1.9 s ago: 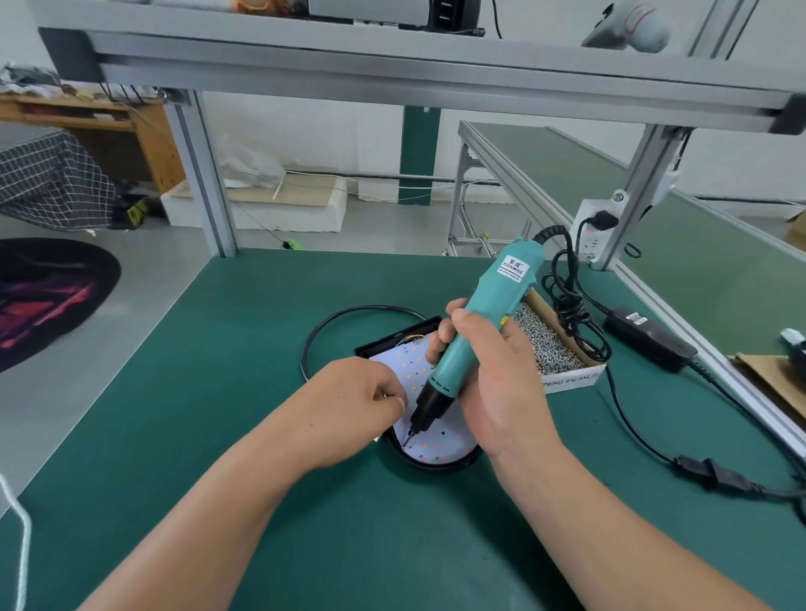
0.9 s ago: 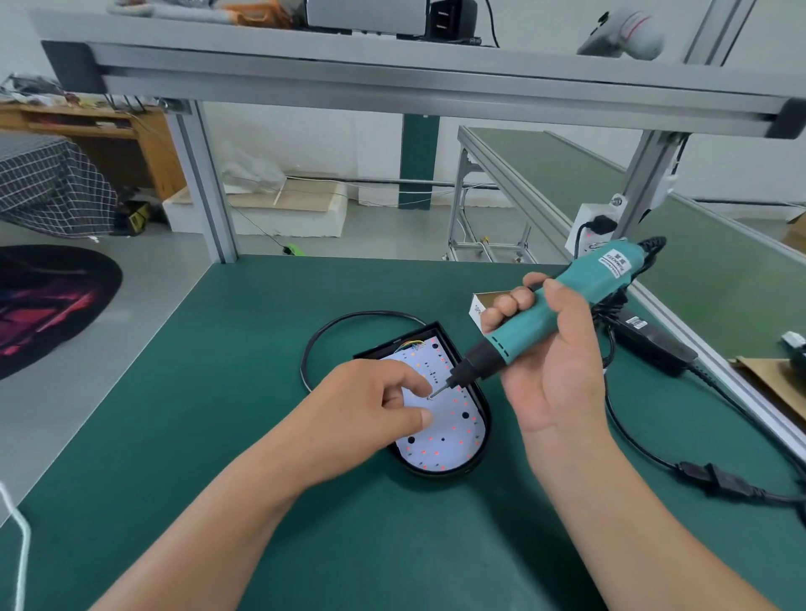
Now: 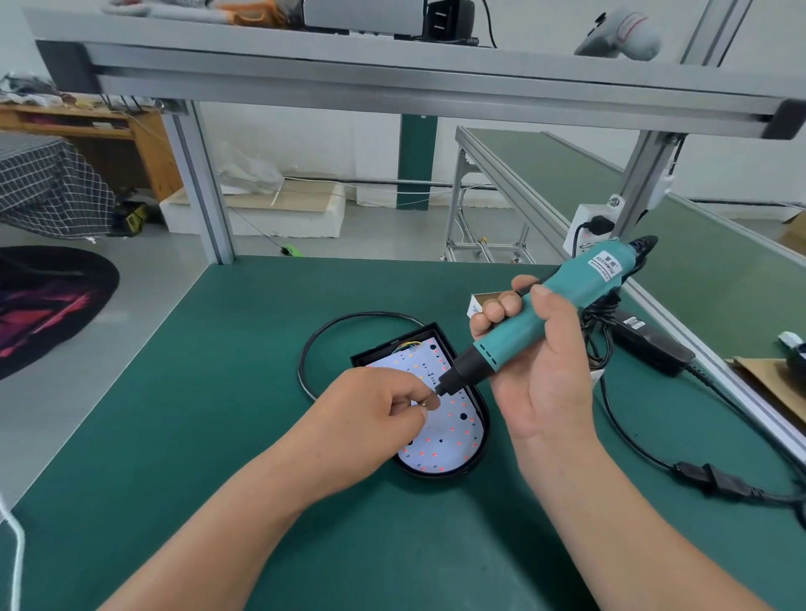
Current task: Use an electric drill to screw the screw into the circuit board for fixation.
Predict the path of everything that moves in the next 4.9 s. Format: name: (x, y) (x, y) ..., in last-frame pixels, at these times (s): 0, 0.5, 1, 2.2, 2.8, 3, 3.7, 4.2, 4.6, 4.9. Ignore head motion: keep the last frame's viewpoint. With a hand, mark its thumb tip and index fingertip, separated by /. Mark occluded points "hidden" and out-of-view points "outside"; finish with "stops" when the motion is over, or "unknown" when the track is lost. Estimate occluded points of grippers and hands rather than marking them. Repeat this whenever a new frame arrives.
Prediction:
teal electric screwdriver: (536, 317) (538, 315) (534, 312) (537, 319) (542, 313) (536, 312) (516, 310) (499, 309) (559, 298) (565, 306)
left hand: (412, 409)/(434, 416) (416, 408)/(437, 411) (420, 411)/(429, 421) (410, 383)/(433, 372) (436, 395)/(427, 368) (430, 396)/(413, 385) (430, 393)/(405, 398) (427, 391)/(405, 400) (428, 393)/(423, 378) (375, 371)/(400, 346)
right hand: (525, 290)/(514, 287) (526, 290)/(518, 286) (513, 292)/(503, 284) (519, 294)/(515, 288) (517, 296)/(510, 290) (502, 303)/(497, 294) (478, 316)/(470, 306) (451, 325)/(457, 335) (531, 279)/(518, 278) (551, 279)/(541, 282)

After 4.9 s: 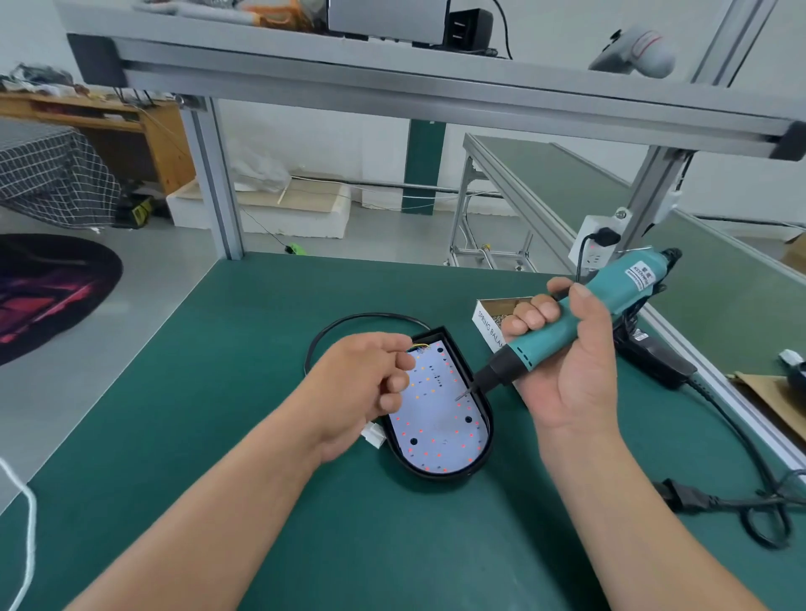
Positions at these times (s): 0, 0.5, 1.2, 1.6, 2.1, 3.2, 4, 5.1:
left hand: (382, 371)/(407, 348) (410, 351)/(412, 374) (417, 395)/(427, 389) (435, 407)/(443, 403) (433, 399)/(440, 395) (432, 398)/(440, 391) (427, 384)/(427, 370) (429, 386)/(429, 372)
right hand: (560, 288)/(550, 290) (565, 289)/(557, 290) (569, 287)/(560, 289) (573, 285)/(565, 286) (568, 287)/(559, 289) (560, 288)/(555, 288) (591, 275)/(571, 281) (565, 280)/(549, 285)

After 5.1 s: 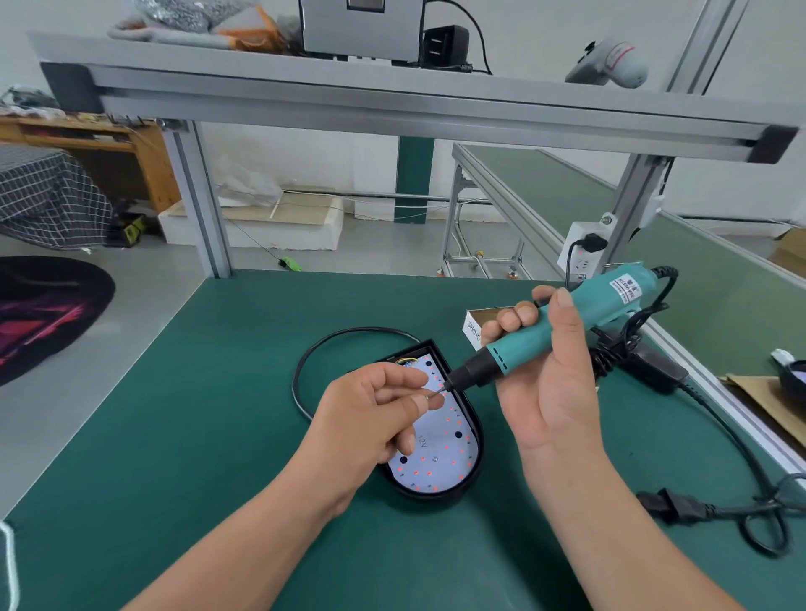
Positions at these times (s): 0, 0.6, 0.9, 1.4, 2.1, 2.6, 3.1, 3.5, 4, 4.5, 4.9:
teal electric screwdriver: (554, 324) (557, 331) (581, 324) (561, 322) (538, 314) (498, 303) (501, 300) (498, 310) (554, 293) (568, 314) (568, 329)
black shell with LED circuit board: (426, 423) (426, 423) (426, 422) (428, 442) (428, 441) (428, 443) (430, 441) (430, 439) (429, 441) (426, 447) (426, 447)
left hand: (418, 402)/(417, 388) (401, 387)/(414, 377) (430, 420)/(433, 413) (451, 447)/(419, 456) (453, 443)/(423, 456) (452, 439)/(426, 456) (452, 445)/(428, 458) (445, 447)/(418, 455) (437, 442)/(423, 444) (365, 380)/(385, 342) (383, 385)/(403, 369)
right hand: (548, 291)/(533, 296) (555, 293)/(540, 303) (577, 287)/(563, 298) (543, 295)/(541, 303) (511, 295)/(511, 299) (456, 298)/(457, 296) (469, 294)/(463, 290) (457, 318)/(455, 305) (536, 262)/(516, 274) (575, 275)/(552, 289) (573, 291)/(552, 302)

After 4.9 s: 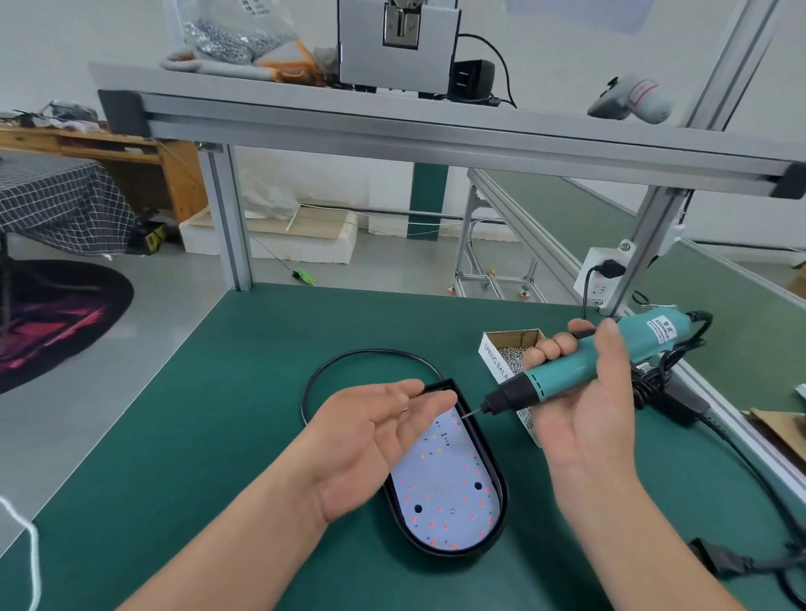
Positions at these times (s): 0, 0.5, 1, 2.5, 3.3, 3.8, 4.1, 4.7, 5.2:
teal electric screwdriver: (589, 358) (593, 356) (597, 356) (586, 355) (586, 359) (567, 356) (554, 357) (544, 354) (524, 349)
black shell with LED circuit board: (443, 469) (443, 469) (443, 469) (443, 469) (440, 467) (471, 484) (474, 489) stops
left hand: (402, 406)/(422, 391) (443, 411)/(444, 427) (455, 431)/(461, 423) (441, 428)/(446, 418) (380, 410)/(372, 365) (435, 466)/(424, 397) (436, 468)/(429, 398) (438, 463)/(436, 395) (433, 464)/(432, 405)
right hand: (596, 320)/(573, 330) (605, 315)/(577, 326) (609, 314)/(580, 324) (596, 319)/(564, 326) (599, 319)/(568, 328) (560, 324)/(542, 328) (537, 326)/(528, 333) (523, 330)/(514, 332) (485, 345)/(479, 346)

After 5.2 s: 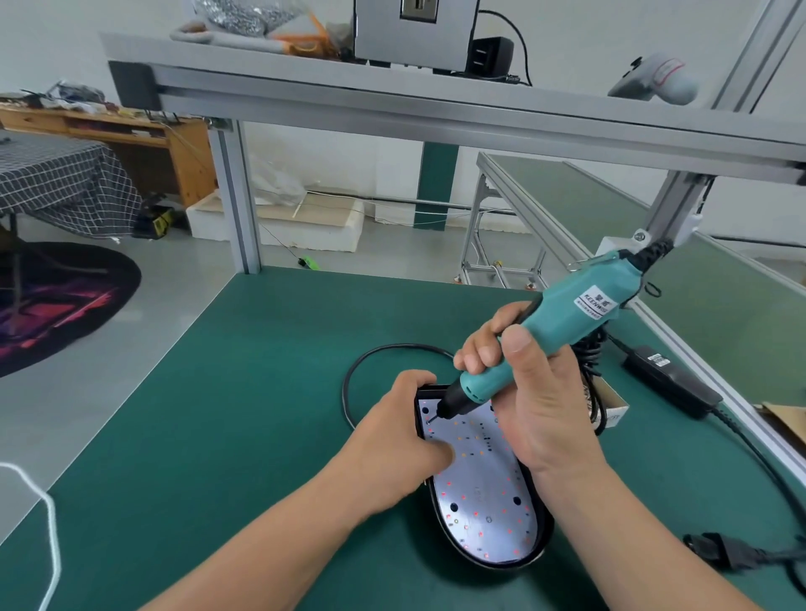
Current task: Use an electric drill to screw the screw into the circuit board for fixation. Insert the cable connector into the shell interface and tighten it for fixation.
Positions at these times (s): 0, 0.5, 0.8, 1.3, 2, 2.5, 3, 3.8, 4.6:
teal electric screwdriver: (544, 330) (563, 338) (610, 329) (702, 348) (657, 385) (642, 396) (668, 435) stops
black shell with LED circuit board: (484, 475) (485, 475) (481, 472) (478, 472) (464, 467) (403, 441) (398, 447) (426, 454) (467, 488)
black cable with connector: (382, 348) (382, 348) (382, 348) (382, 348) (382, 348) (488, 381) (500, 387) (495, 365) (502, 363)
left hand: (442, 447)/(443, 390) (448, 447)/(440, 375) (442, 443)/(442, 375) (432, 409)/(446, 369) (425, 393)/(442, 370) (400, 377)/(422, 393) (421, 386)/(436, 389) (410, 360)/(412, 370) (436, 388)/(450, 376)
right hand: (502, 327)/(493, 329) (535, 324)/(507, 312) (622, 296)/(570, 300) (712, 304)/(681, 320) (633, 399)/(649, 395) (627, 409)/(635, 371) (473, 403)/(462, 381) (465, 389)/(484, 380) (507, 366)/(496, 364)

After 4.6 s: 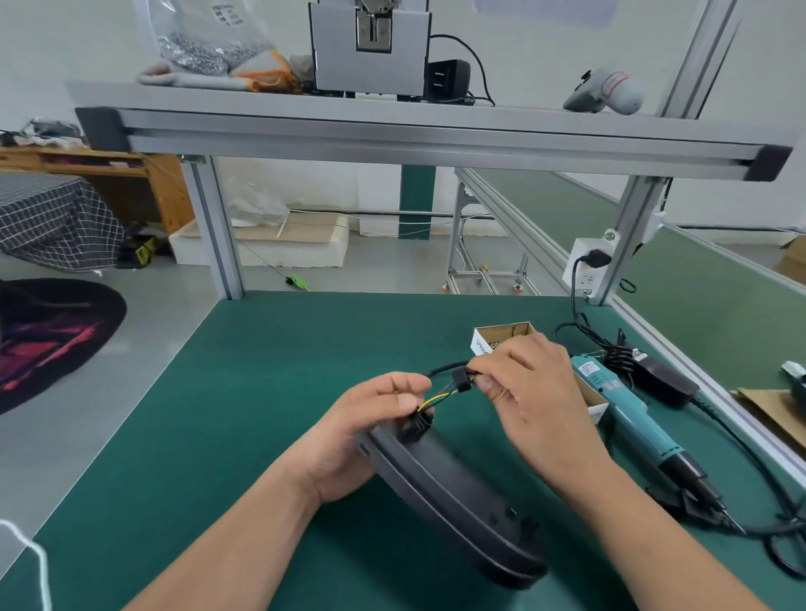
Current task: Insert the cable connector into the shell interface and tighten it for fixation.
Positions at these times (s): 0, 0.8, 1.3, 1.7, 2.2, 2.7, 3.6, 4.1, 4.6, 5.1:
black shell with LED circuit board: (453, 499) (463, 495) (465, 493) (463, 494) (464, 494) (464, 495) (465, 473) (471, 470) (486, 462) (459, 455)
black cable with connector: (461, 379) (448, 396) (444, 402) (442, 406) (439, 407) (442, 408) (446, 395) (450, 390) (459, 391) (456, 386)
left hand: (416, 402)/(431, 389) (430, 423)/(440, 375) (444, 411)/(451, 403) (432, 424)/(443, 415) (417, 428)/(424, 428) (429, 425)/(432, 427) (425, 439)/(415, 373) (428, 439)/(417, 381) (426, 414)/(433, 399) (430, 396)/(448, 386)
right hand: (485, 374)/(475, 373) (468, 394)/(461, 390) (460, 392)/(463, 398) (462, 392)/(463, 399) (464, 391)/(465, 396) (464, 393)/(463, 397) (493, 370)/(488, 373) (471, 383)/(459, 344) (470, 391)/(454, 371) (463, 383)/(453, 366)

